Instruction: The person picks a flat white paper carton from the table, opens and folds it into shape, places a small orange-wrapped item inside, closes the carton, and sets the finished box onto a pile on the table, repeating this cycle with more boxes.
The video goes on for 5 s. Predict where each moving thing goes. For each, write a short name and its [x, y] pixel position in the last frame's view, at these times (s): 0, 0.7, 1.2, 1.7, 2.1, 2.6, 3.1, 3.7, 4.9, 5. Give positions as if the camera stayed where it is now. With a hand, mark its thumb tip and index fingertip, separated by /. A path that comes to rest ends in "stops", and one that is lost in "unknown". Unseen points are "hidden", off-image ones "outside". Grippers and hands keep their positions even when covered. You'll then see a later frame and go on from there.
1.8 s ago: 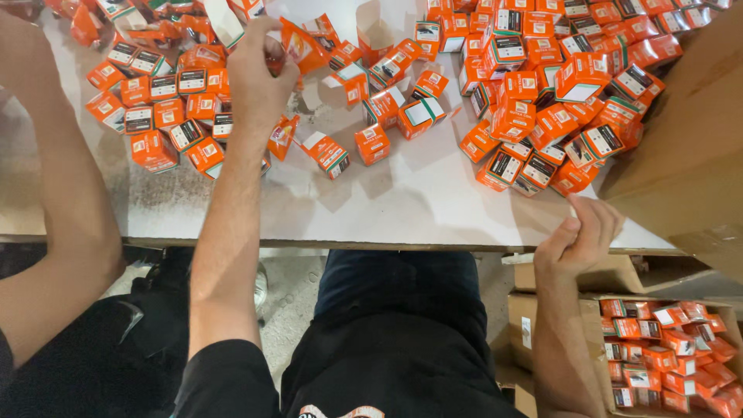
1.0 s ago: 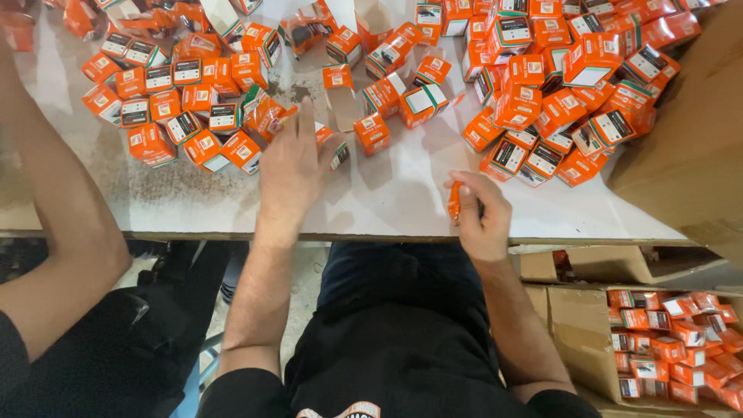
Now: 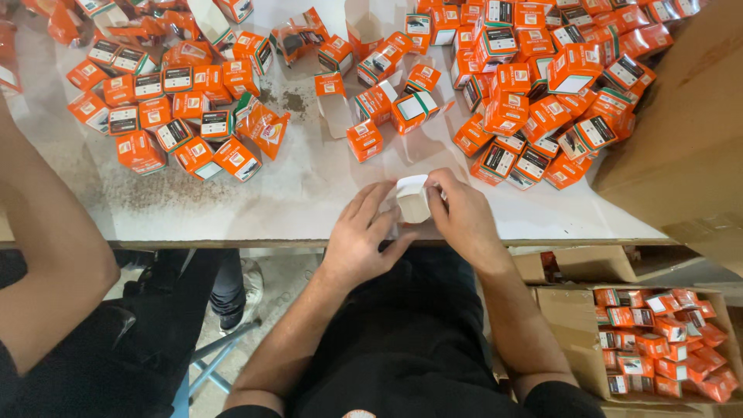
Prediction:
small orange carton with white flaps: [412, 201] [412, 196] [413, 199] [419, 195] [421, 192] [416, 192] [424, 201] [419, 199] [553, 139] [553, 139]
orange-wrapped part: [439, 210] [436, 201] [415, 201] [419, 200] hidden hidden hidden hidden hidden hidden
orange-wrapped part: [300, 36] [300, 36] [300, 36] [300, 36] [300, 36] [300, 36] [300, 36] [300, 36] [421, 147] [436, 198]
left hand: [406, 231]/[395, 213] [419, 219]/[413, 176] [419, 218]/[415, 176] [417, 223]/[410, 189] [411, 222]/[415, 197] [414, 220]/[411, 204] [416, 224]/[407, 204] [410, 224]/[413, 206] [417, 154]/[409, 132] [436, 204]/[438, 186]
right hand: [430, 190]/[435, 181] [443, 224]/[448, 191] [420, 200]/[423, 188] [424, 218]/[427, 196] [422, 210]/[429, 187] [432, 215]/[440, 189] [430, 214]/[435, 179] [422, 221]/[424, 208] [434, 214]/[466, 168] [419, 216]/[441, 172]

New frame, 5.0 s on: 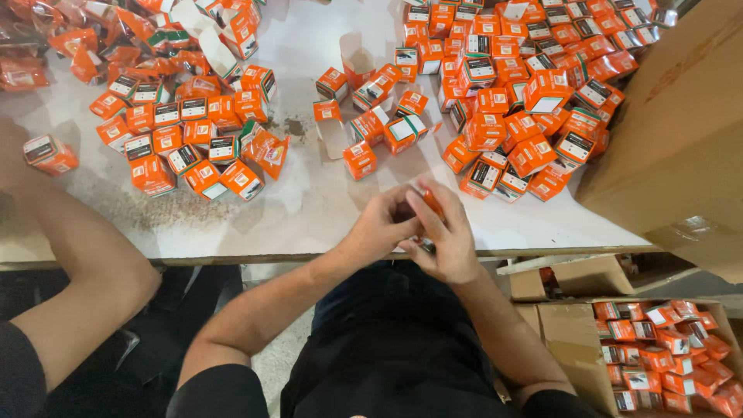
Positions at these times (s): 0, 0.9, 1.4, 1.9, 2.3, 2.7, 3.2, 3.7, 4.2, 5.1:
small orange carton with white flaps: [330, 123] [363, 195] [399, 219] [397, 221] [395, 214] [394, 213] [393, 208] [393, 214] [406, 208] [399, 211]
orange-wrapped part: [427, 211] [440, 234] [434, 222] [426, 220] [432, 212] [395, 212] [395, 216] hidden hidden hidden
left hand: [429, 218]/[430, 201] [346, 187]/[336, 184] [388, 214]/[376, 217] [405, 246]/[384, 218] [405, 237]/[388, 197] [405, 237]/[390, 195] [405, 233]/[391, 199] [400, 240]/[392, 206] [396, 235]/[398, 204] [399, 234]/[392, 215]
right hand: [412, 229]/[431, 187] [432, 222]/[423, 208] [420, 215]/[428, 194] [419, 232]/[434, 196] [429, 237]/[441, 209] [414, 234]/[400, 206] [410, 224]/[398, 204] [402, 229]/[397, 215] [406, 221]/[408, 203] [406, 217]/[409, 198]

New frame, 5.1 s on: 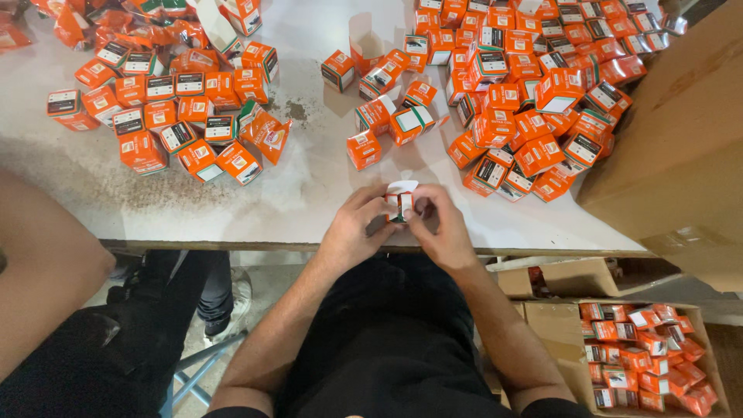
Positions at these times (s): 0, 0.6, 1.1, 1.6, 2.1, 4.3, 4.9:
small orange carton with white flaps: [399, 204] [401, 210] [401, 211] [463, 198] [464, 190] [456, 174] [456, 174]
left hand: [398, 228]/[392, 207] [400, 227]/[384, 202] [397, 231]/[392, 221] [391, 231]/[391, 214] [393, 232]/[392, 216] outside outside
right hand: [405, 211]/[410, 192] [403, 221]/[401, 201] [404, 231]/[398, 206] [452, 218]/[460, 198] [455, 208]/[463, 188] unknown

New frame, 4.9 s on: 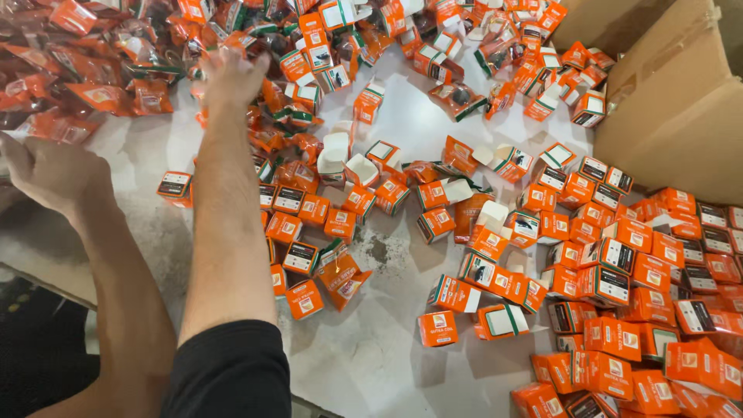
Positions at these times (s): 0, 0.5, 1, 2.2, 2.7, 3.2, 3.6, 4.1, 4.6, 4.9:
small orange carton with green stripe: [502, 320] [502, 320] [502, 320] [507, 319] [461, 402] [460, 408] [461, 404] [473, 410] [469, 404] [470, 402]
orange-wrapped part: hidden hidden hidden outside outside outside outside outside [463, 411] [464, 412]
bunch of orange packets and cartons: [250, 87] [329, 136] [368, 224] stops
left hand: [287, 56]/[244, 28] [379, 138]/[355, 110] [457, 172]/[461, 159] [489, 315]/[510, 306] outside/[462, 379] [447, 387]/[442, 377] outside/[447, 391] outside/[471, 382] outside/[480, 387] outside/[470, 397]

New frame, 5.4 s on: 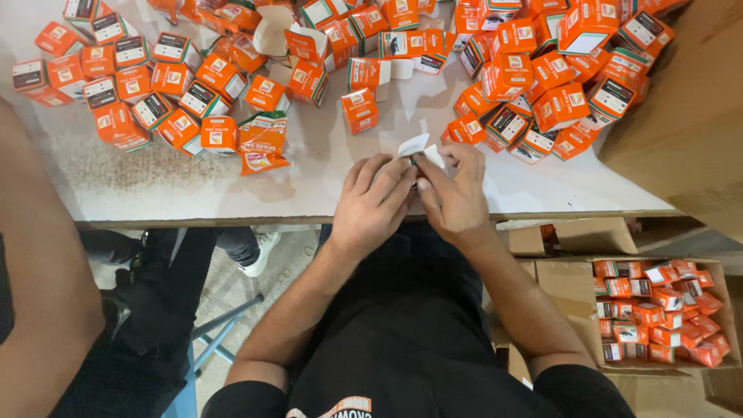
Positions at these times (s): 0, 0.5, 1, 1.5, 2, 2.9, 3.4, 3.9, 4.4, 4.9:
small orange carton with green stripe: [418, 160] [415, 174] [418, 184] [417, 185] [545, 116] [540, 93] stops
small closed orange box: [360, 110] [360, 110] [360, 110] [360, 110] [360, 110] [360, 110] [363, 110] [367, 139] [453, 197] [499, 132]
small orange carton with white flaps: [369, 74] [369, 74] [369, 74] [369, 74] [369, 74] [369, 74] [369, 74] [369, 74] [395, 99] [396, 87]
orange-wrapped part: hidden hidden hidden hidden hidden [395, 171] [410, 197] [431, 183] hidden hidden
left hand: [405, 196]/[412, 171] [409, 201]/[412, 179] [405, 204]/[394, 178] [407, 209]/[403, 202] [261, 99]/[257, 83] [397, 170]/[401, 157] [366, 130]/[363, 88] [372, 157]/[373, 118] [381, 137]/[411, 111] [389, 91]/[399, 76]
right hand: [425, 178]/[425, 152] [421, 182]/[430, 167] [416, 201]/[420, 181] [428, 205]/[418, 188] [531, 139]/[540, 122] [387, 204]/[387, 153] [399, 192]/[396, 170] [434, 174]/[429, 172] [444, 206]/[454, 184] [491, 148]/[507, 126]

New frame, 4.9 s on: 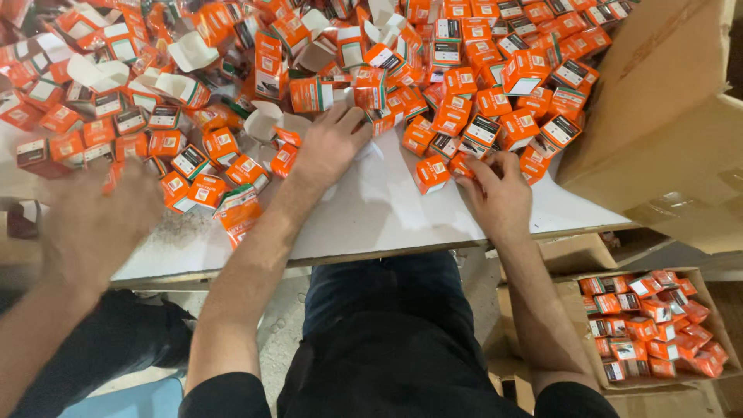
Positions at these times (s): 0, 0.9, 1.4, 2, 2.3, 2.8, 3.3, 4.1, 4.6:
small orange carton with white flaps: [362, 137] [386, 206] [397, 205] [385, 203] [380, 204] [379, 206] [389, 203] [383, 202] [391, 200]
orange-wrapped part: hidden [425, 213] [439, 208] [435, 210] [396, 202] [399, 206] [401, 210] [389, 206] [397, 203]
left hand: [361, 140]/[368, 126] [390, 214]/[368, 209] [404, 229]/[383, 204] [400, 228]/[387, 181] [390, 231]/[385, 188] [397, 227]/[387, 197] [399, 226]/[391, 189] [390, 225]/[370, 194] [392, 227]/[389, 207]
right hand: [459, 182]/[470, 161] [409, 207]/[413, 196] [420, 202]/[420, 195] [420, 228]/[444, 188] [383, 228]/[391, 207] [374, 196]/[396, 191] [403, 223]/[404, 191] [395, 215]/[396, 194] [412, 208]/[415, 184]

